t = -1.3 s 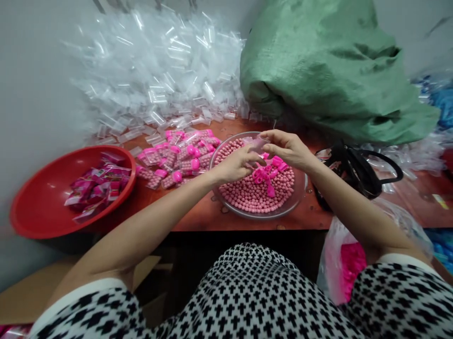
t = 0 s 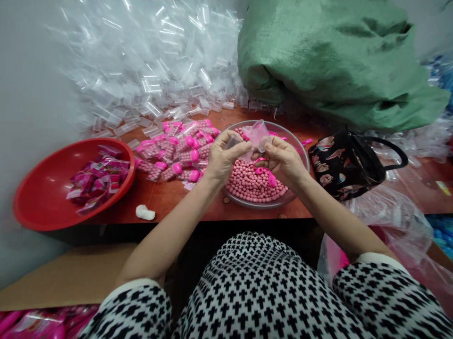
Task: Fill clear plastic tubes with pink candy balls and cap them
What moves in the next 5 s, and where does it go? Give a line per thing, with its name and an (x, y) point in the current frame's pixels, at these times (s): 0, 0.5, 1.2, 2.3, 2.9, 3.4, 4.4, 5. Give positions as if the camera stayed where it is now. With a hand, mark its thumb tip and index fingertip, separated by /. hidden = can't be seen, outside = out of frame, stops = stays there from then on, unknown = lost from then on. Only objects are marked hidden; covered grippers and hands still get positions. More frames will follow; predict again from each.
clear plastic tube: (237, 141) (235, 132) (243, 142) (233, 147) (244, 164) (230, 155) (254, 159) (257, 179)
clear plastic tube: (259, 136) (248, 136) (256, 144) (252, 143) (259, 163) (244, 152) (284, 151) (267, 182)
left hand: (252, 142)/(237, 143) (250, 127)/(234, 123) (247, 150)/(243, 139) (251, 154)/(237, 124) (271, 178)/(256, 131) (235, 144)/(226, 133) (267, 167)/(260, 148) (259, 180)/(270, 158)
right hand: (267, 143)/(264, 143) (237, 146)/(247, 151) (258, 138)/(251, 133) (257, 139)/(261, 144) (266, 179)/(262, 151) (256, 163)/(262, 155) (277, 164)/(272, 159) (257, 201)/(246, 155)

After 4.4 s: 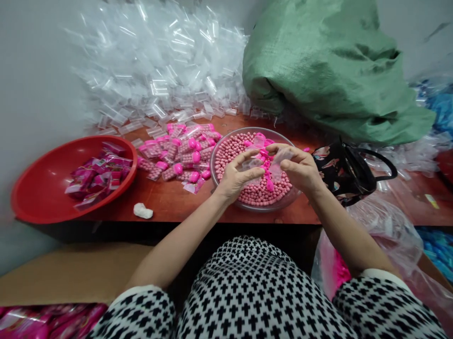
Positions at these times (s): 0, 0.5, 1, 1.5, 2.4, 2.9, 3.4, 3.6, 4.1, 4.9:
clear plastic tube: (253, 164) (256, 182) (262, 184) (256, 180) (244, 173) (255, 167) (258, 172) (258, 167) (252, 165) (255, 166)
clear plastic tube: (282, 157) (265, 185) (267, 184) (260, 182) (247, 176) hidden hidden hidden hidden hidden
clear plastic tube: hidden (261, 190) (261, 188) hidden hidden (275, 183) (275, 183) hidden hidden hidden
pink plastic cap: hidden hidden hidden hidden hidden hidden hidden hidden (266, 191) (277, 163)
left hand: (266, 172)/(260, 154) (258, 183)/(269, 163) (223, 158)/(238, 147) (223, 157)/(229, 145) (242, 174)/(240, 175) (259, 173)/(257, 160) (262, 178)/(263, 167) (260, 178)/(261, 167) (255, 166)/(253, 161) (258, 172)/(260, 167)
right hand: (275, 169)/(270, 164) (255, 203)/(246, 160) (262, 196)/(260, 183) (234, 185)/(231, 174) (238, 193)/(241, 155) (270, 168)/(267, 161) (263, 174)/(257, 169) (262, 177)/(261, 175) (271, 185)/(271, 187) (277, 168)/(276, 163)

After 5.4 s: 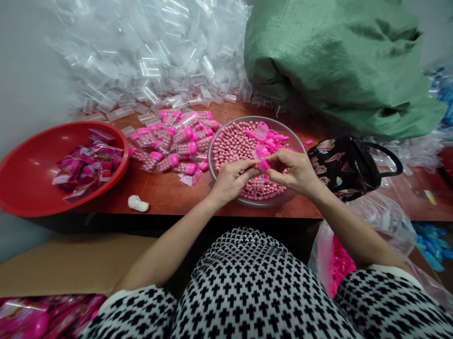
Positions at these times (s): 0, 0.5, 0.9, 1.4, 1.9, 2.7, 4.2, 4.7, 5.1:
clear plastic tube: (258, 168) (251, 173) (252, 178) (248, 167) (244, 160) hidden hidden hidden hidden
clear plastic tube: hidden hidden hidden hidden hidden (239, 167) (256, 159) (255, 158) (252, 158)
clear plastic tube: hidden hidden hidden hidden hidden (259, 160) (277, 175) (272, 168) (272, 168)
pink plastic cap: (264, 165) (257, 171) (257, 176) (257, 161) (250, 152) hidden (178, 117) stops
left hand: (260, 171)/(263, 167) (253, 176)/(250, 185) (255, 183)/(243, 188) (254, 166)/(258, 169) (254, 156)/(252, 161) unknown
right hand: (268, 169)/(265, 167) (260, 172)/(268, 178) (259, 182)/(261, 181) (263, 166)/(253, 158) (245, 170)/(245, 143) (259, 164)/(256, 159) (285, 174)/(281, 176) (274, 157)/(273, 158) (262, 154)/(262, 155)

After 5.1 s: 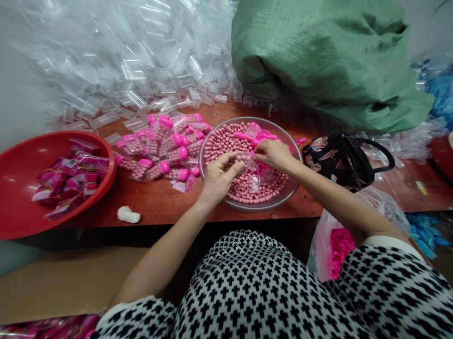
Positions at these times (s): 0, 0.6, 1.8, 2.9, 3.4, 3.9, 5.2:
clear plastic tube: (245, 161) (249, 164) (242, 159) (253, 166) (253, 166) (248, 171) (243, 164)
pink plastic cap: hidden hidden (247, 194) (259, 157) (255, 157) (248, 164) (246, 154)
left hand: (249, 162)/(244, 156) (251, 166)/(250, 158) (244, 162)/(242, 153) (253, 171)/(255, 165) (251, 171)/(255, 164) (249, 174)/(254, 172) (246, 166)/(246, 162)
right hand: (256, 155)/(256, 156) (256, 161)/(254, 151) (259, 195)/(259, 192) (258, 165)/(259, 150) (256, 167)/(256, 159) (250, 175)/(255, 174) (244, 170)/(246, 147)

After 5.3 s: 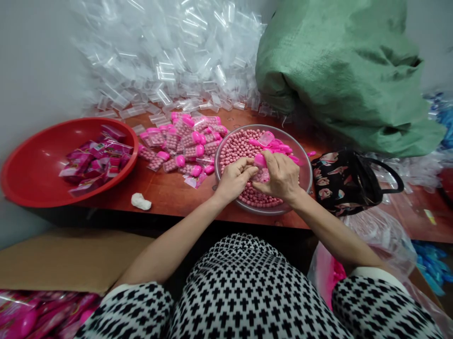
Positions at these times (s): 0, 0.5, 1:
right hand: (255, 174)/(261, 152) (252, 172)/(258, 140) (252, 171)/(256, 149)

